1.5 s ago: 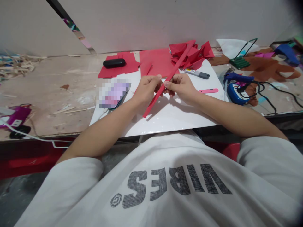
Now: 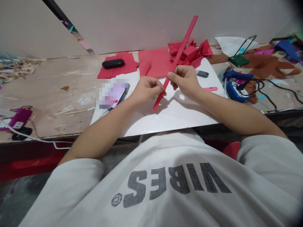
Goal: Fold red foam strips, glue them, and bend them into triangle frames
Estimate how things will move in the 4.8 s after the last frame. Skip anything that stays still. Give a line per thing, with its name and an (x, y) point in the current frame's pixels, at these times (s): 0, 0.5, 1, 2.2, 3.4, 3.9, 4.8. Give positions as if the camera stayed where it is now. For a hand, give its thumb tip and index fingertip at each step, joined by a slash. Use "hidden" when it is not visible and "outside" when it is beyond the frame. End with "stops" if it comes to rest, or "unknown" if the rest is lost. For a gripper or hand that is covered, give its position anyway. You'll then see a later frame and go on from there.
red foam strip: (173, 67) (169, 73) (170, 83) (166, 80) (176, 67) (162, 65) (161, 67)
left hand: (164, 89)/(161, 91) (173, 87)/(162, 93) (172, 94)/(165, 99) (168, 85)/(159, 90) (159, 76)/(151, 83) (135, 66)/(132, 69) (146, 63)/(144, 62)
right hand: (162, 73)/(175, 77) (158, 77)/(171, 84) (170, 66)/(178, 71) (188, 48)/(193, 40) (209, 37)/(215, 37) (178, 54)/(182, 55) (169, 60)/(172, 64)

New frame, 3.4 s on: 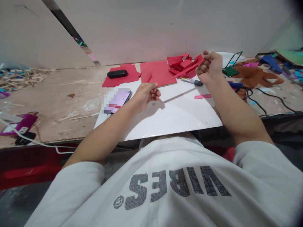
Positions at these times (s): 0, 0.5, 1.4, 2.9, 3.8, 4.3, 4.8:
red foam strip: (174, 77) (162, 75) (161, 77) (159, 87) (160, 91) (160, 92) (160, 94)
left hand: (160, 84)/(152, 91) (138, 76)/(135, 79) (148, 74)/(146, 73) (156, 69)/(154, 79) (154, 69)/(154, 79) (157, 72)/(156, 83) (152, 72)/(154, 83)
right hand: (202, 53)/(207, 53) (176, 67)/(179, 67) (168, 71)/(170, 75) (169, 88)/(166, 88) (166, 92)/(167, 92) (166, 92)/(165, 93) (164, 94)/(166, 93)

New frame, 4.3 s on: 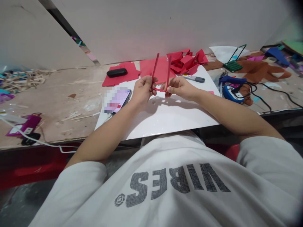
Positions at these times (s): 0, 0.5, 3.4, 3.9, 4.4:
red foam strip: (160, 90) (160, 92) (154, 81) stops
left hand: (156, 70)/(155, 81) (151, 70)/(154, 81) (157, 79)/(159, 82) (156, 76)/(158, 81) (156, 75)/(160, 83)
right hand: (165, 90)/(165, 91) (164, 92)/(166, 91) (179, 73)/(184, 76) unknown

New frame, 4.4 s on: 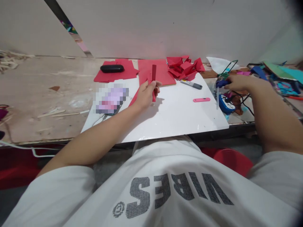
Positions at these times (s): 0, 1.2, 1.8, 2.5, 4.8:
red foam strip: (154, 82) (157, 88) (157, 87) (142, 74) (161, 89)
blue hot glue gun: hidden (176, 86) (176, 86) (177, 91) (217, 87)
left hand: (157, 78)/(160, 86) (160, 86)/(162, 92) (161, 86)/(162, 92) (146, 63)/(149, 78) (152, 79)/(158, 92)

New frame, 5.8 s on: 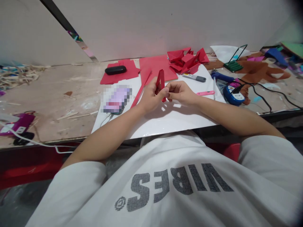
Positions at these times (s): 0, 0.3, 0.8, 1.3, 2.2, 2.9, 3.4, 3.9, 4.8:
red foam strip: (161, 85) (165, 87) (167, 92) (167, 92) (167, 92) (168, 100) (166, 102) (166, 102) (167, 105)
right hand: (164, 95)/(167, 95) (170, 87)/(169, 80) (167, 90)/(171, 88) (168, 90)/(170, 89) (173, 90)/(168, 88) (170, 91)/(165, 91) (168, 93)/(163, 92) (165, 95)/(164, 93) (169, 89)/(171, 88)

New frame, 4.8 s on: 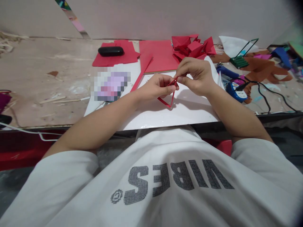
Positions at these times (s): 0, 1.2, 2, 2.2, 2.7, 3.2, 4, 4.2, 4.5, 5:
red foam strip: (169, 96) (170, 98) (169, 93) (168, 93) (166, 91) (167, 81) (168, 81) (170, 81) (163, 89) (162, 89)
left hand: (180, 87)/(175, 89) (184, 92)/(176, 96) (179, 89)/(172, 92) (179, 89)/(173, 91) (175, 78)/(171, 87) (175, 84)/(172, 86) (172, 88)/(169, 86) (176, 85)/(172, 83) (175, 76)/(169, 81) (168, 65)/(165, 72)
right hand: (173, 79)/(175, 78) (175, 85)/(176, 83) (174, 77)/(173, 77) (173, 78)/(173, 78) (175, 75)/(178, 74) (176, 73)/(179, 68) (172, 82)/(177, 78) (170, 79)/(178, 78) (180, 59)/(179, 75) (179, 64)/(176, 78)

